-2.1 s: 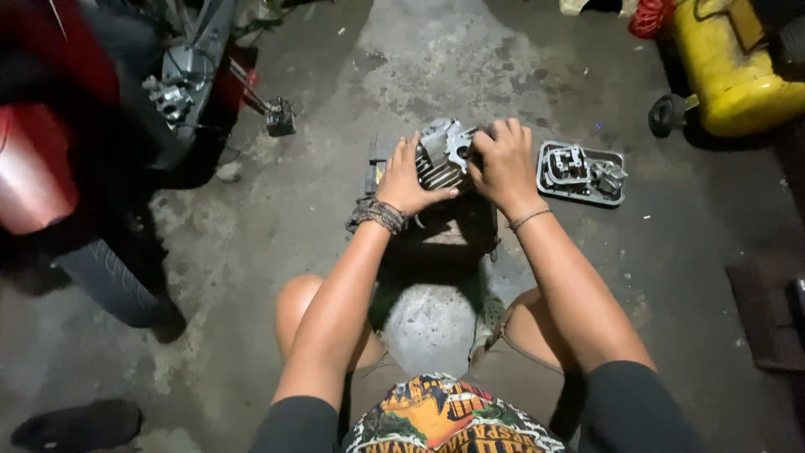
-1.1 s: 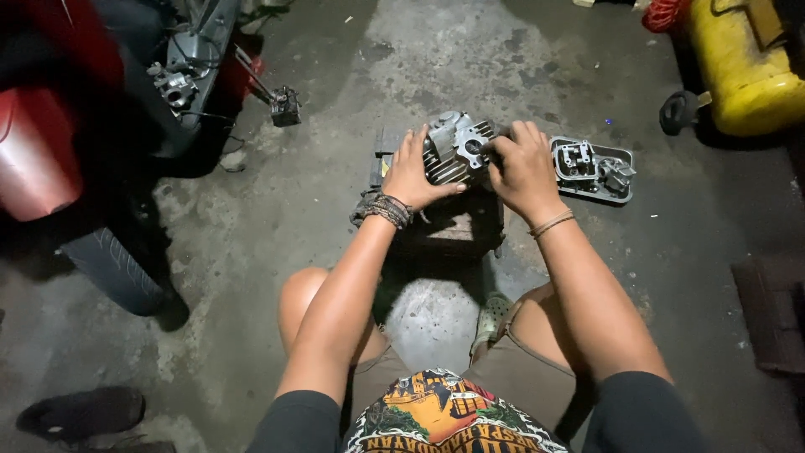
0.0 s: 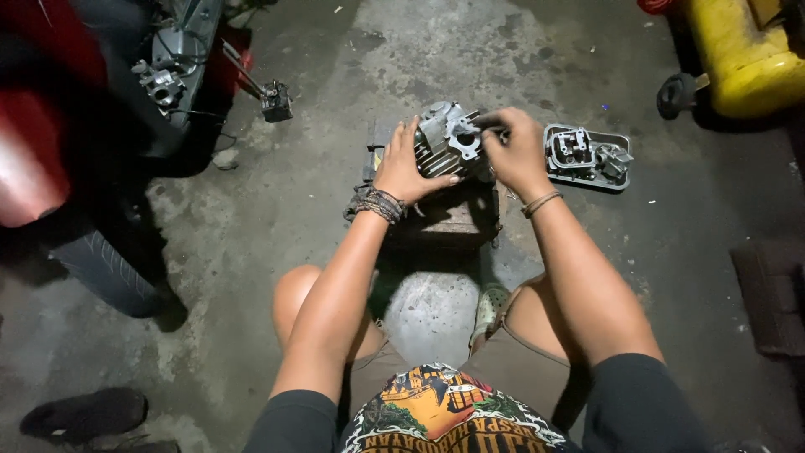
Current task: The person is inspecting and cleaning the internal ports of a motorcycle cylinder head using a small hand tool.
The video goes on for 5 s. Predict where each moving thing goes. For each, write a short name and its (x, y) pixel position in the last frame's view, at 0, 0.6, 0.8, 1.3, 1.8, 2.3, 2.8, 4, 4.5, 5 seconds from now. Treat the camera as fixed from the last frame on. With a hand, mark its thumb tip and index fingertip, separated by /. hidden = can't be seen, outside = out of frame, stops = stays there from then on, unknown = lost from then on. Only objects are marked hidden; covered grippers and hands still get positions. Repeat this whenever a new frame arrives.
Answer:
small dark-handled scraper tool: (478, 130) (485, 134) (472, 135) (465, 136) (459, 133) (476, 127) (480, 123) (476, 130) (481, 134) (469, 127)
right hand: (485, 139)/(481, 127) (481, 142)/(478, 122) (472, 142)/(465, 116) (470, 142)/(463, 117) (467, 142)/(462, 122) (474, 134)/(479, 120) (475, 128)/(476, 128) (477, 139)/(490, 134) (479, 138)/(489, 135) (466, 137)/(475, 132)

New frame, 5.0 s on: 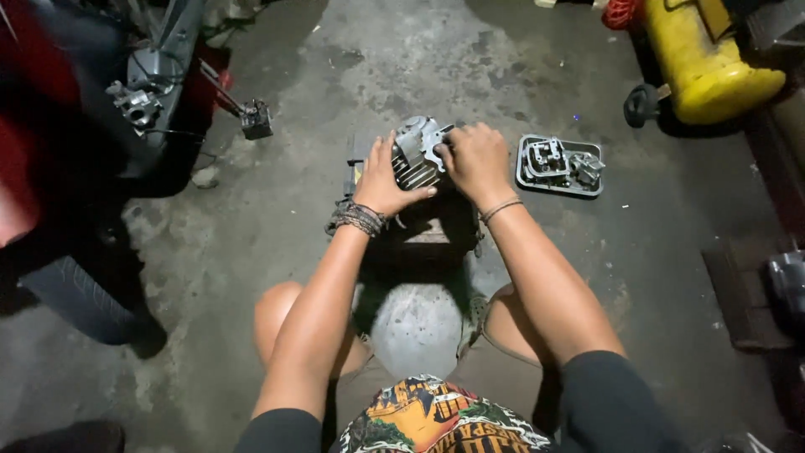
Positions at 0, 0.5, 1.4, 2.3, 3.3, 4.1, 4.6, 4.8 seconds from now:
small dark-handled scraper tool: (445, 140) (440, 141) (477, 144) (464, 153) (470, 141) (477, 132) (453, 161) (445, 159)
right hand: (442, 149)/(451, 145) (440, 156)/(449, 145) (468, 144)/(482, 154) (455, 157)/(473, 162) (478, 138)/(491, 158) (484, 131)/(493, 148) (458, 164)/(471, 180) (456, 161)/(466, 176)

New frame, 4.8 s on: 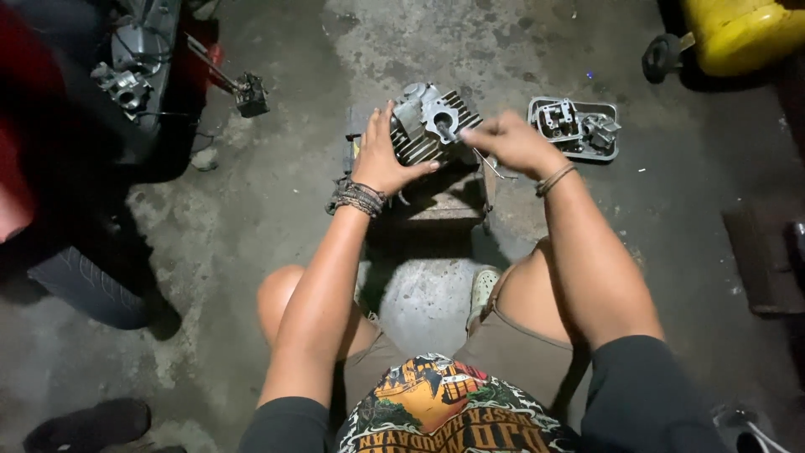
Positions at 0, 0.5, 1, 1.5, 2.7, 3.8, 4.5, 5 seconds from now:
small dark-handled scraper tool: (453, 133) (462, 141) (467, 135) (462, 135) (469, 136) (457, 137) (459, 135) (469, 133)
right hand: (464, 136)/(475, 152) (469, 141)/(487, 161) (478, 131)/(492, 154) (465, 134)/(483, 159) (472, 142)/(483, 134) (460, 146)/(470, 136) (464, 144)/(474, 133) (470, 145)/(482, 134)

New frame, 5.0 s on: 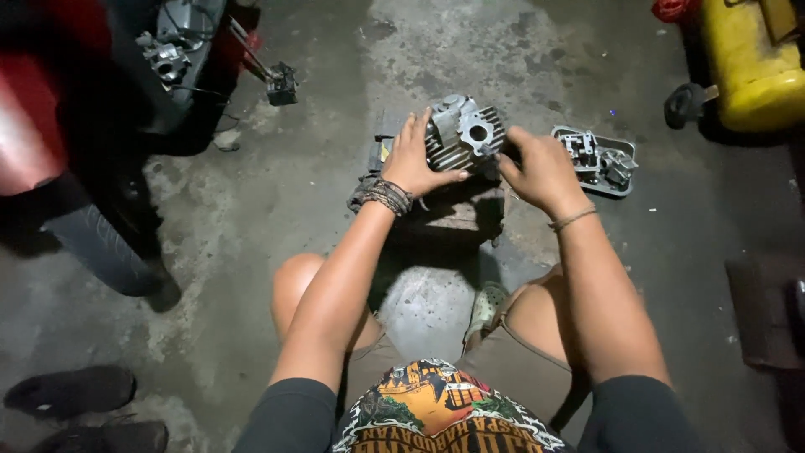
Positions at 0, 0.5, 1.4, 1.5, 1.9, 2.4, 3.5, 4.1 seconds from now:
small dark-handled scraper tool: (501, 150) (500, 153) (503, 152) (500, 151) (495, 152) (483, 142) (500, 124) (503, 131)
right hand: (500, 162)/(513, 152) (500, 167)/(510, 156) (510, 163)/(512, 146) (509, 159)/(510, 146) (503, 162)/(506, 151) (488, 158)/(495, 146) (497, 135)/(511, 125) (503, 141)/(512, 134)

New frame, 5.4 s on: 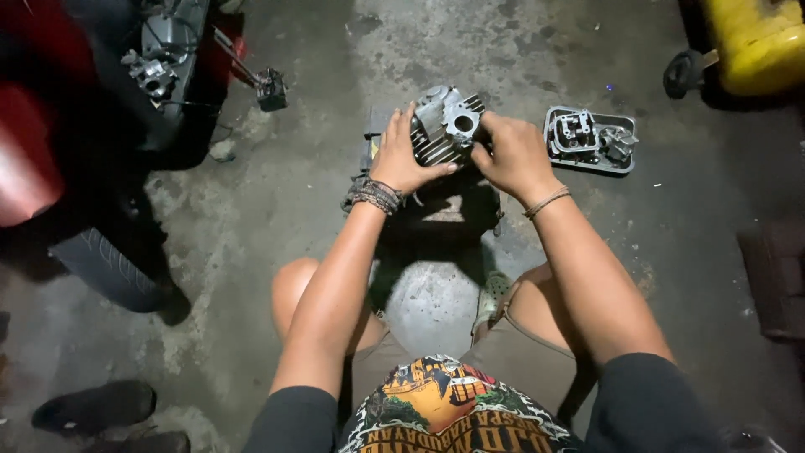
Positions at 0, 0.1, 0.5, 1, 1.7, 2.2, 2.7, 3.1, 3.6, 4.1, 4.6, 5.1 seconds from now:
small dark-handled scraper tool: (477, 138) (481, 135) (480, 136) (478, 136) (478, 134) (480, 138) (484, 137) (477, 135) (478, 135) (473, 136) (470, 122) (464, 123)
right hand: (477, 150)/(488, 140) (485, 142)/(496, 134) (484, 145)/(493, 136) (479, 147)/(489, 136) (480, 144)/(489, 135) (482, 150)/(492, 144) (487, 150)/(497, 143) (479, 149)/(489, 139) (484, 146)/(491, 139) (476, 148)/(483, 138) (472, 132)/(482, 125) (467, 133)/(472, 123)

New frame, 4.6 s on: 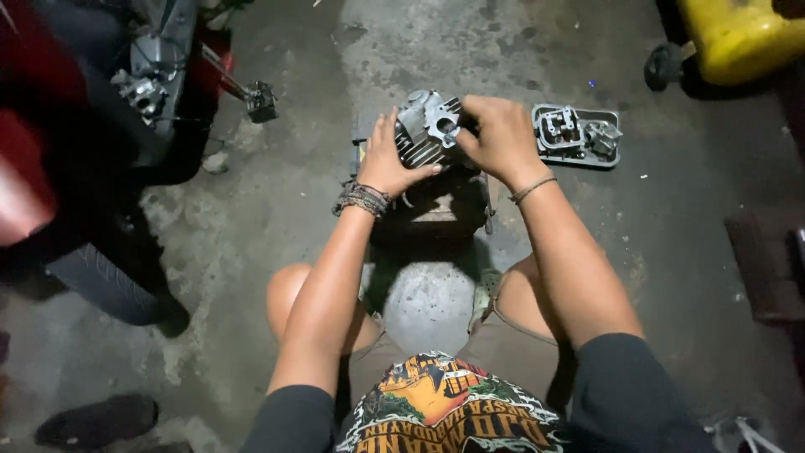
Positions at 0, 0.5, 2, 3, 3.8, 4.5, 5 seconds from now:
small dark-handled scraper tool: (462, 122) (455, 123) (466, 111) (478, 109) (471, 107) (465, 105) (463, 104)
right hand: (464, 131)/(473, 124) (458, 133)/(463, 122) (473, 122)/(473, 108) (482, 121)/(483, 112) (479, 119)/(474, 110) (473, 113)/(473, 105) (470, 111)/(474, 102)

